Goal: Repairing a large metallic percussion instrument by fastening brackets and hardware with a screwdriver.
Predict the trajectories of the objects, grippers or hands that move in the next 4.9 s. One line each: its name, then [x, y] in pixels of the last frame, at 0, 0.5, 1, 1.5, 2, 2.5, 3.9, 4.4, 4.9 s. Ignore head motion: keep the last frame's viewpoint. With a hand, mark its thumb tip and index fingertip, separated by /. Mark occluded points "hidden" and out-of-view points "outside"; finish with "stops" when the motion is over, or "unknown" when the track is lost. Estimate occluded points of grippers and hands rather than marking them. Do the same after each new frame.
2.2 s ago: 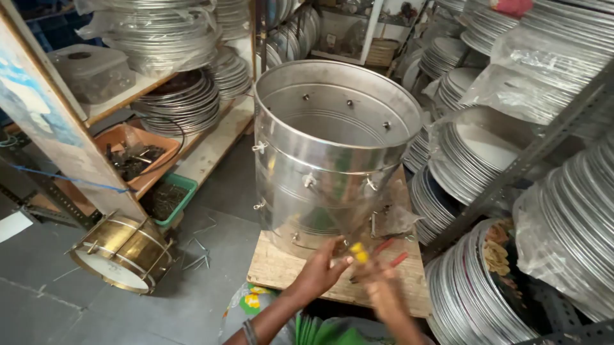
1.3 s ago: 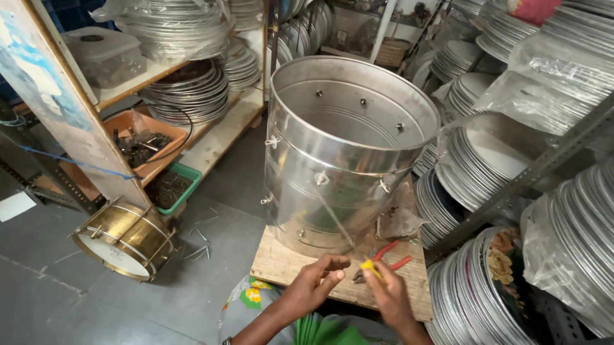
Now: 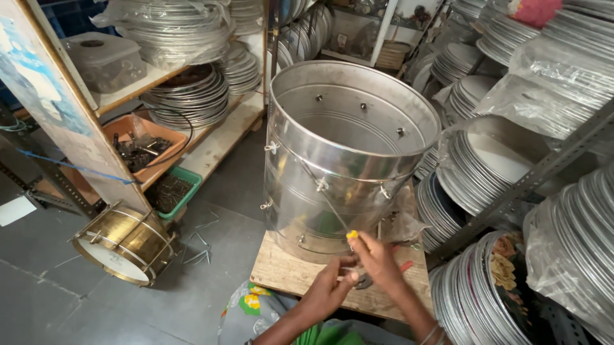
yellow-handled screwdriver: [344, 224] [322, 225] [284, 209] [301, 149] [343, 220] [321, 223] [285, 146] [346, 179] [365, 216]
left hand: [357, 279]/[357, 261] [324, 251]/[331, 253] [258, 223]/[263, 219] [291, 113]/[287, 89] [396, 274]/[401, 251] [337, 271]/[344, 262] [241, 117]/[245, 92] [429, 164]/[422, 150] [455, 267]/[437, 244]
right hand: [352, 240]/[349, 240] [327, 248]/[325, 239] [360, 164]/[368, 149] [365, 161]/[369, 151] [379, 158]/[371, 152] [370, 161]/[370, 150] [369, 164]/[369, 153] [383, 160]/[383, 159] [389, 166]/[386, 157]

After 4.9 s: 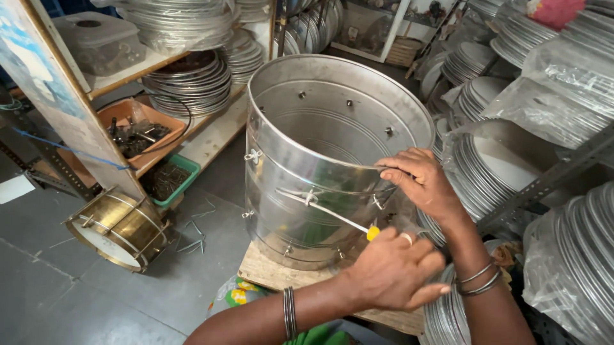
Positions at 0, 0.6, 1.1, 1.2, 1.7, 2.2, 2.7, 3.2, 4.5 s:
yellow-handled screwdriver: [357, 226] [323, 227] [322, 233] [323, 234] [366, 283] outside hidden hidden hidden
left hand: [447, 292]/[430, 264] [367, 276]/[356, 261] [357, 285]/[362, 271] [345, 280]/[351, 272] [344, 261]/[343, 263] [356, 315]/[357, 293] [354, 338]/[356, 301] [355, 335]/[357, 296] [358, 333]/[360, 299]
right hand: [383, 176]/[381, 166] [380, 172]/[379, 163] [378, 172]/[378, 166] [377, 173]/[379, 165] [374, 174]/[375, 165] [374, 177]/[374, 168] [452, 272]/[448, 239] outside/[403, 336] outside

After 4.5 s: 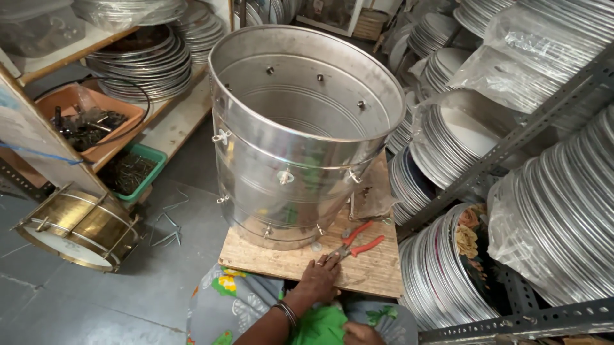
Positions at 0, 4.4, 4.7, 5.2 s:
yellow-handled screwdriver: hidden [373, 239] [394, 240] [409, 221]
left hand: [337, 295]/[338, 265] [316, 246]/[320, 238] [298, 269]/[303, 254] [296, 184]/[290, 179]
right hand: [346, 338]/[340, 332] [366, 249]/[378, 244] [392, 237]/[417, 229] [418, 220]/[427, 216]

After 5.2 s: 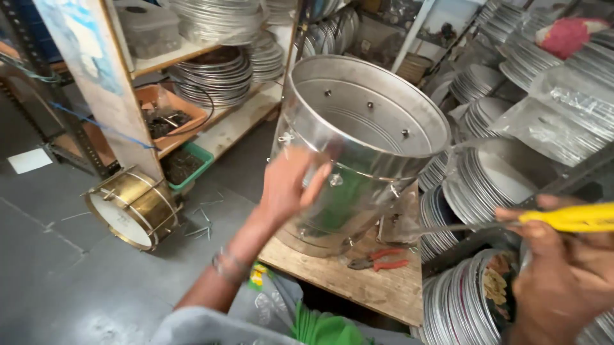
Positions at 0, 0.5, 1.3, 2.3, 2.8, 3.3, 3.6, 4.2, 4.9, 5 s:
yellow-handled screwdriver: [513, 223] [354, 168] [239, 122] [316, 130] [438, 145] [425, 135] [476, 134] [557, 95] [553, 117] [554, 124]
large steel drum shell: [353, 156] [352, 169] [353, 137] [321, 125] [347, 111] [357, 111] [369, 115] stops
metal eye lug bolt: [336, 178] [336, 178] [330, 187] [296, 194] [328, 176] [326, 176] [374, 181] [328, 176] stops
metal eye lug bolt: [394, 190] [394, 190] [394, 190] [394, 190] [394, 190] [394, 190] [394, 190] [428, 160] [438, 165] [441, 165]
left hand: [331, 171]/[323, 164] [346, 147]/[337, 130] [321, 122]/[316, 96] [317, 129]/[290, 95] [312, 123]/[278, 94] [289, 118]/[260, 63] [329, 140]/[291, 90] [312, 136]/[288, 82] [322, 146]/[295, 96] [324, 145]/[297, 96]
right hand: [531, 227]/[552, 221] [356, 165]/[420, 110] [227, 109]/[162, 25] [303, 81]/[313, 50] [506, 111]/[526, 112] [437, 147]/[455, 110] [483, 132]/[509, 100] [581, 86]/[607, 49] [582, 108]/[608, 72] [569, 120]/[597, 96]

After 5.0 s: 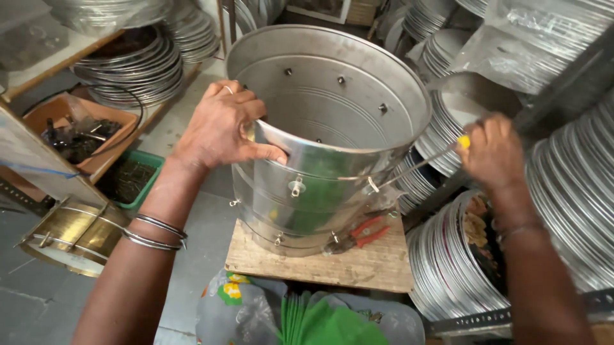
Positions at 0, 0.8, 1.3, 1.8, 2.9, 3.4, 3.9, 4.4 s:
yellow-handled screwdriver: [446, 150] [350, 235] [337, 230] [351, 178] [423, 198] [430, 167] [377, 133] [347, 201]
large steel drum shell: [321, 139] [324, 144] [321, 145] [298, 135] [296, 134] [293, 132] [296, 130] [298, 120]
metal eye lug bolt: [296, 187] [296, 187] [296, 187] [296, 187] [296, 187] [315, 179] [321, 175] [335, 169]
metal eye lug bolt: [372, 185] [372, 181] [373, 176] [365, 136] [376, 141] stops
left hand: [283, 165]/[255, 122] [294, 162]/[267, 119] [300, 162]/[270, 120] [330, 144]/[290, 128] [317, 140]/[275, 124] [318, 139]/[278, 125] [319, 139]/[278, 125] [313, 143]/[284, 126]
right hand: [455, 148]/[469, 131] [342, 237]/[339, 237] [320, 240]/[311, 248] [344, 195]/[336, 203] [454, 224]/[444, 203] [488, 182]/[448, 157] [401, 124]/[392, 112] [348, 217]/[342, 218]

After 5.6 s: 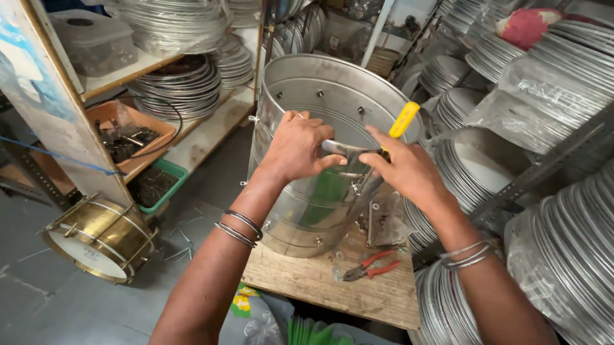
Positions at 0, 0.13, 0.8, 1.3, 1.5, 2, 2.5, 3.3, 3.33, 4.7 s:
yellow-handled screwdriver: [382, 153] [391, 155] [331, 224] [331, 199] [357, 163] [383, 150] [401, 180] [325, 215] [328, 212] [399, 169]
metal eye lug bolt: [355, 188] [357, 188] [354, 193] [359, 187] [359, 189] [360, 192] [359, 192] [362, 194] [362, 193] [370, 197]
left hand: [344, 165]/[324, 146] [343, 165]/[323, 147] [361, 151]/[328, 139] [356, 142]/[334, 137] [350, 147]/[341, 139] [392, 157]/[370, 152] [387, 164]/[357, 153] [385, 142]/[375, 142] [384, 142]/[375, 143] [337, 179]/[313, 145]
right hand: [364, 156]/[366, 133] [377, 165]/[390, 126] [308, 240]/[313, 252] [309, 188]/[302, 199] [367, 148]/[345, 154] [394, 128]/[385, 133] [417, 185]/[428, 163] [309, 210]/[295, 219] [312, 207]/[301, 214] [403, 156]/[411, 144]

